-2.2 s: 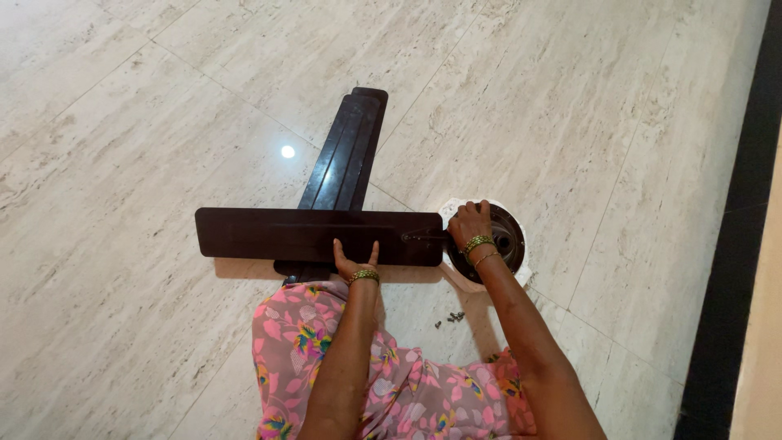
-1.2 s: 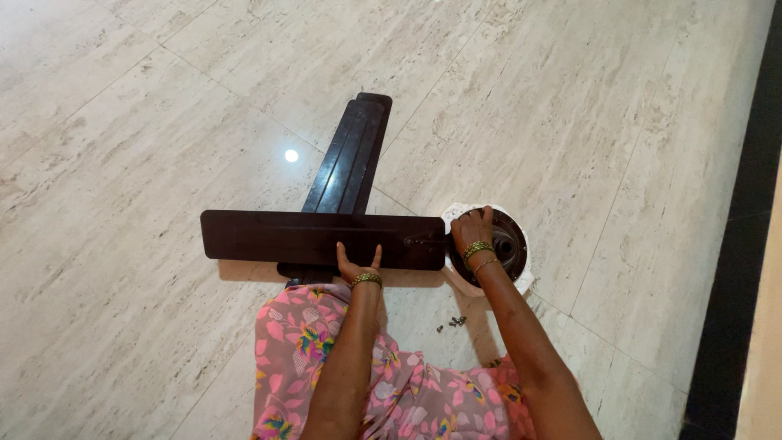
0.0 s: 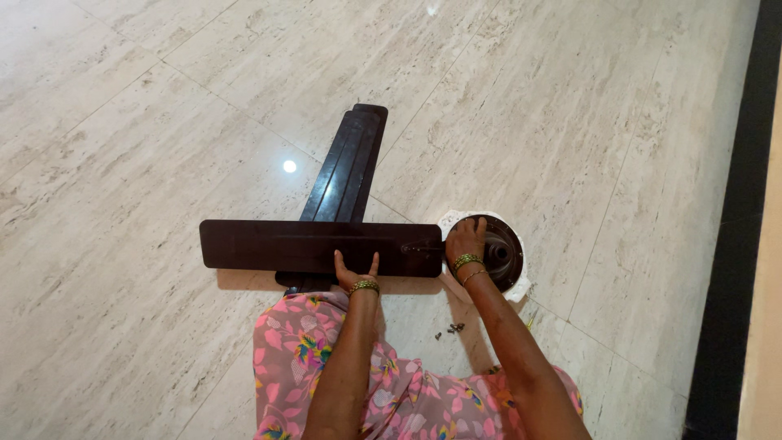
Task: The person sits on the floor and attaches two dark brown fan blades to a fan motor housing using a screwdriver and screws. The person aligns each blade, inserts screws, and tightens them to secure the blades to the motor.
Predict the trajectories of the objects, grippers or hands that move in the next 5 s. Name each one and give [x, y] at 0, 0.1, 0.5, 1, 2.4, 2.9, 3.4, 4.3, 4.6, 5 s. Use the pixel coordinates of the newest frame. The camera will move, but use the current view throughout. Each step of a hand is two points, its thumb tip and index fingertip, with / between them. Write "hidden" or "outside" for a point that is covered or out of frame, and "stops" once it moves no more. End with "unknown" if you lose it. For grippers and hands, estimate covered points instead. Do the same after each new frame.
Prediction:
right hand: [454, 239]/[458, 238] [451, 234]/[457, 235] [457, 238]/[454, 234] [452, 238]/[453, 235] [454, 238]/[456, 237] [456, 240]/[455, 240] [449, 238]/[450, 235] [413, 320]/[413, 314] [463, 334]/[463, 332] [472, 330]/[472, 325]

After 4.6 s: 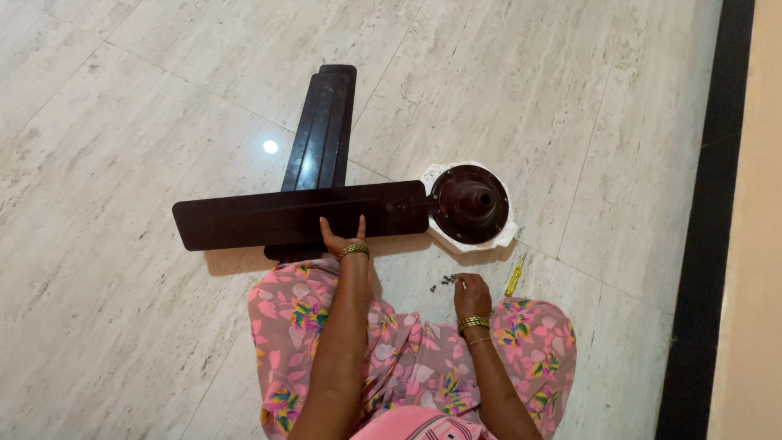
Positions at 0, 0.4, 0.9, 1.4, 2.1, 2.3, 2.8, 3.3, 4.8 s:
small metal screw: [463, 285] [466, 273] [463, 276] [460, 278] [466, 278] [460, 254] [437, 213] hidden hidden
right hand: [457, 279]/[458, 277] [466, 274]/[465, 270] [460, 275]/[458, 272] [462, 275]/[461, 274] [464, 277]/[462, 275] [458, 258]/[458, 252] [442, 212]/[437, 211] [440, 208]/[441, 212] [433, 225]/[439, 213]

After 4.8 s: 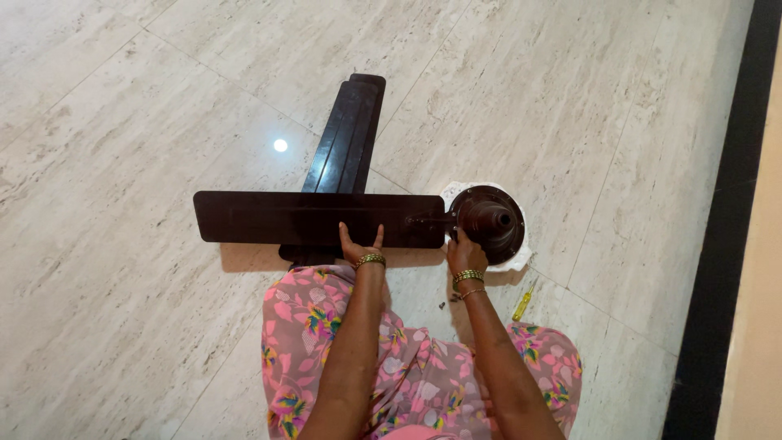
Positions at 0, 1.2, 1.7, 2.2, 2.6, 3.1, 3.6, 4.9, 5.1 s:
right hand: [450, 241]/[457, 230] [452, 234]/[455, 229] [456, 224]/[457, 228] [456, 225]/[458, 226] [455, 226]/[457, 228] [452, 222]/[456, 225] [453, 221]/[456, 224] [455, 217]/[456, 222] [456, 215]/[457, 221]

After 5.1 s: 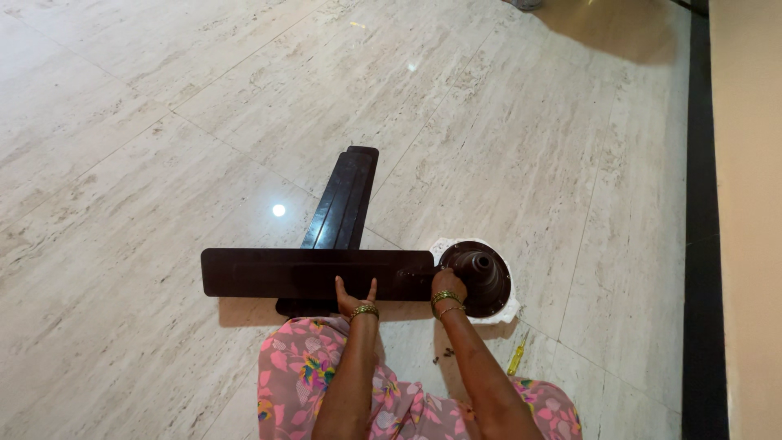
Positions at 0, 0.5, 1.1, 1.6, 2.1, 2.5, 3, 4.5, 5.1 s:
yellow screwdriver: [517, 356] [517, 356] [517, 356] [531, 356] [522, 357] [512, 351] [509, 349] [478, 301] [472, 294]
left hand: [336, 277]/[338, 276] [337, 274]/[339, 273] [340, 276]/[342, 271] [341, 278]/[348, 274] [347, 271]/[346, 279] [351, 274]/[350, 285] [405, 306]/[375, 261] [372, 309]/[390, 259] [374, 304]/[391, 258]
right hand: [445, 271]/[447, 277] [436, 297]/[443, 294] [466, 357]/[467, 355] [502, 362]/[512, 357] [502, 364]/[520, 354] [502, 361]/[518, 360] [499, 359]/[514, 359] [481, 302]/[487, 295] [473, 296]/[479, 290]

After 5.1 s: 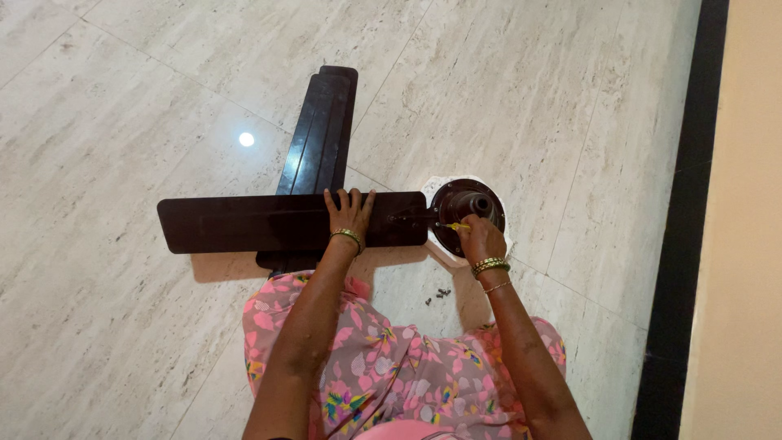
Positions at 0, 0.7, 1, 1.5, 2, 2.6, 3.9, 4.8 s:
yellow screwdriver: [457, 226] [454, 226] [451, 223] [447, 225] [445, 225] hidden [447, 210] [440, 210]
right hand: [459, 229]/[465, 222] [457, 225]/[466, 228] [455, 212]/[468, 219] [447, 219]/[462, 228] [449, 225]/[462, 229] [448, 237]/[452, 243] [454, 205]/[457, 207] [446, 210]/[451, 209]

